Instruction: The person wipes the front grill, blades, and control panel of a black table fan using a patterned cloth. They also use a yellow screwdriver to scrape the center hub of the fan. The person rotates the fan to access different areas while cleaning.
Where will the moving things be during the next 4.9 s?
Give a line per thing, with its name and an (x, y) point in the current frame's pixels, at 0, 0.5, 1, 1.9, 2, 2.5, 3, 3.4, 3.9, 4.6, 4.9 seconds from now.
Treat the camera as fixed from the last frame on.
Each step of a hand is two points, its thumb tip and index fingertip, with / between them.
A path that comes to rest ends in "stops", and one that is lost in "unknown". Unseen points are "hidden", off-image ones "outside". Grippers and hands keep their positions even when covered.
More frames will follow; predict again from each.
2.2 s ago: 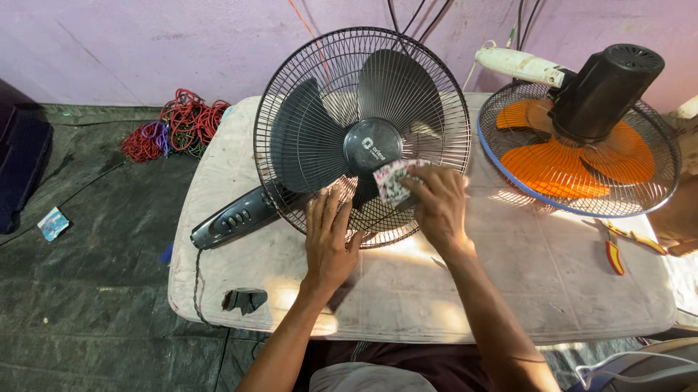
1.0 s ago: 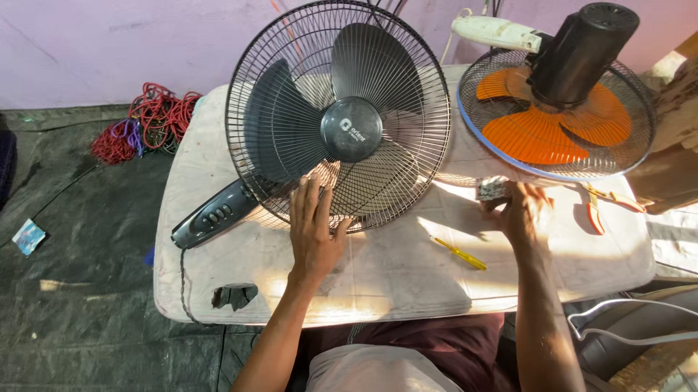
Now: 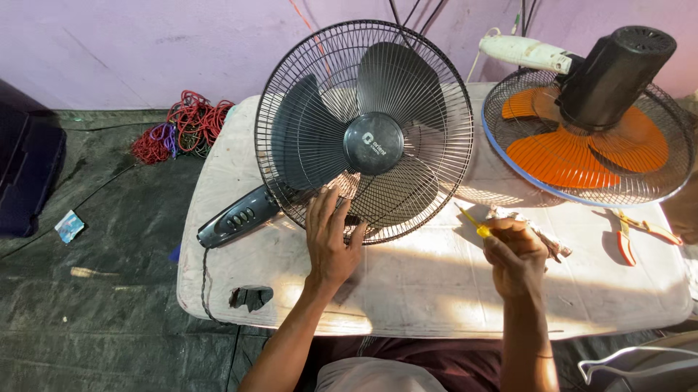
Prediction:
yellow screwdriver: (476, 223) (454, 159) (432, 185) (402, 178) (402, 180) (389, 183) (392, 169) (394, 175) (378, 146) (421, 125) (431, 134)
left hand: (364, 223)/(349, 199) (378, 178)/(344, 136) (378, 178)/(341, 135) (370, 171)/(341, 135) (370, 173)/(340, 136) (366, 178)/(333, 135) (356, 183)/(331, 135) stops
right hand: (487, 239)/(491, 224) (471, 156)/(459, 152) (409, 176)/(415, 171) (382, 170)/(385, 162) (383, 174)/(385, 166) (369, 174)/(371, 167) (369, 165)/(376, 159) (373, 171)/(379, 166) (357, 140)/(365, 135) (396, 122)/(404, 119) (408, 130)/(414, 127)

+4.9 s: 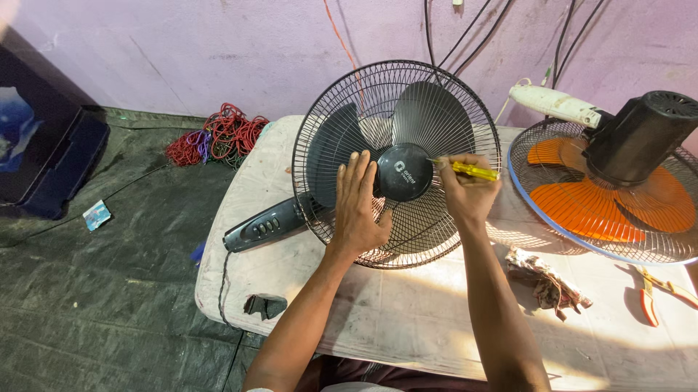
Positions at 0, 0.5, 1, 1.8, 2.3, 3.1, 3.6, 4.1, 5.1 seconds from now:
yellow screwdriver: (467, 169) (469, 190) (471, 199) (460, 206) (441, 210) (465, 200) (452, 199) (456, 197) (455, 192)
left hand: (385, 210)/(371, 162) (386, 210)/(370, 162) (385, 209)/(371, 162) (399, 200)/(376, 162) stops
right hand: (444, 162)/(450, 161) (447, 180)/(454, 179) (448, 187)/(454, 186) (435, 198)/(444, 196) (419, 202)/(426, 199) (447, 191)/(449, 189) (433, 192)/(439, 190) (430, 190)/(438, 188) (431, 184)/(439, 182)

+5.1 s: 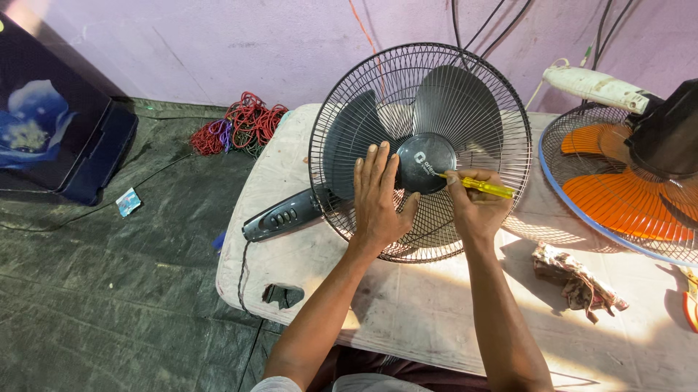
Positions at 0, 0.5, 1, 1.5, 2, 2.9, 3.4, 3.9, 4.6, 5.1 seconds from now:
yellow screwdriver: (478, 184) (473, 179) (475, 180) (472, 182) (468, 181) (467, 180) (470, 177) (473, 174) (459, 174) (454, 176)
right hand: (452, 175)/(460, 173) (445, 174)/(454, 172) (446, 173)/(454, 171) (446, 175)/(455, 173) (443, 174)/(452, 172) (443, 173)/(452, 172) (445, 171)/(452, 170) (442, 173)/(450, 169) (431, 170)/(440, 167) (429, 170)/(436, 167)

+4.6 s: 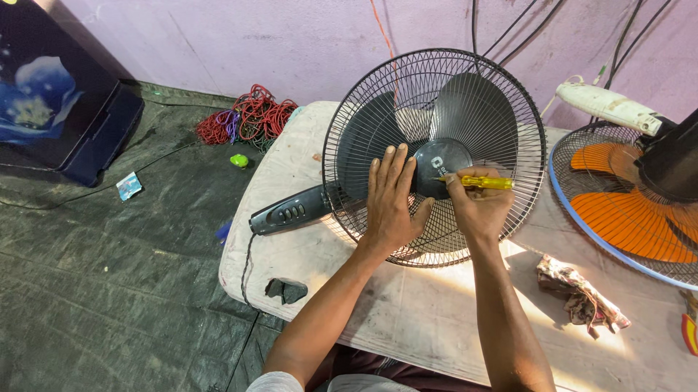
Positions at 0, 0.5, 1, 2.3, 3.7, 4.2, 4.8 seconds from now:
patterned cloth: (579, 295) (579, 295) (579, 295) (579, 295) (483, 240) (549, 201) (497, 241)
yellow screwdriver: (477, 181) (472, 182) (469, 181) (513, 292) hidden hidden (526, 306)
left hand: (430, 199)/(410, 157) (431, 200)/(410, 158) (432, 201)/(411, 159) (430, 197)/(412, 158) (460, 257)/(454, 257) (438, 238)/(435, 227) (370, 219)/(373, 207)
right hand: (449, 175)/(458, 173) (447, 175)/(455, 173) (445, 175)/(453, 173) (512, 314)/(527, 308) (528, 212)/(509, 204) (523, 197)/(526, 189) (501, 232)/(486, 225)

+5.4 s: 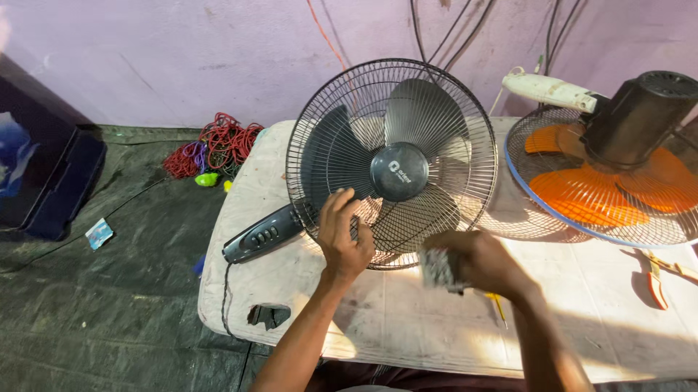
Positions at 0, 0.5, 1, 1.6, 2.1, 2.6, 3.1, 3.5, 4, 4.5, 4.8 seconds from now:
patterned cloth: (438, 269) (492, 122) (503, 209) (431, 234) (438, 245) (385, 207) (484, 64) (332, 173) (352, 98) (332, 89) (360, 120)
left hand: (360, 218)/(355, 199) (387, 199)/(353, 166) (386, 199)/(353, 167) (386, 199)/(352, 168) (385, 198)/(353, 168) (381, 199)/(352, 167) (383, 199)/(350, 169) (382, 202)/(350, 173) stops
right hand: (458, 250)/(432, 236) (509, 150)/(500, 130) (517, 206)/(508, 190) (459, 240)/(442, 218) (458, 248)/(446, 224) (415, 198)/(394, 178) (490, 63)/(494, 57) (353, 158)/(337, 147) (380, 108)/(368, 96) (354, 90)/(345, 82) (373, 137)/(370, 127)

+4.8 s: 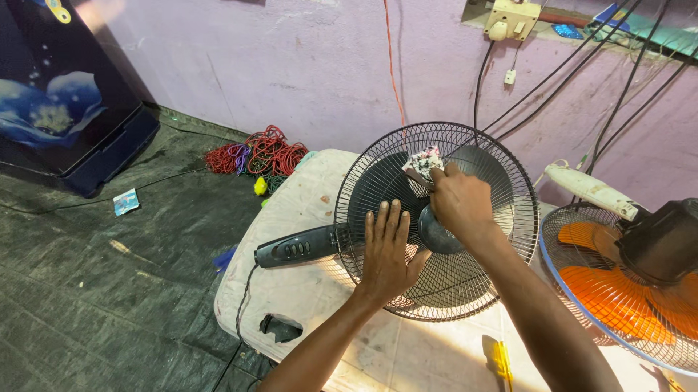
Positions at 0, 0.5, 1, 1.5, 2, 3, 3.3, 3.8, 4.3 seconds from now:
patterned cloth: (423, 168) (420, 151) (438, 145) (430, 152) (429, 141) (447, 152) (454, 131) (442, 196) (394, 172)
left hand: (428, 251)/(404, 213) (427, 253)/(404, 213) (427, 252)/(403, 213) (428, 253)/(405, 215) (430, 255)/(407, 215) (429, 255)/(406, 216) (428, 255)/(406, 216) (429, 262)/(409, 225) (429, 269)/(414, 229)
right hand: (437, 187)/(436, 177) (436, 170)/(439, 165) (451, 161)/(449, 152) (444, 169)/(444, 166) (447, 164)/(447, 164) (456, 172)/(460, 164) (464, 154)/(466, 144) (462, 207)/(457, 194) (415, 188)/(407, 178)

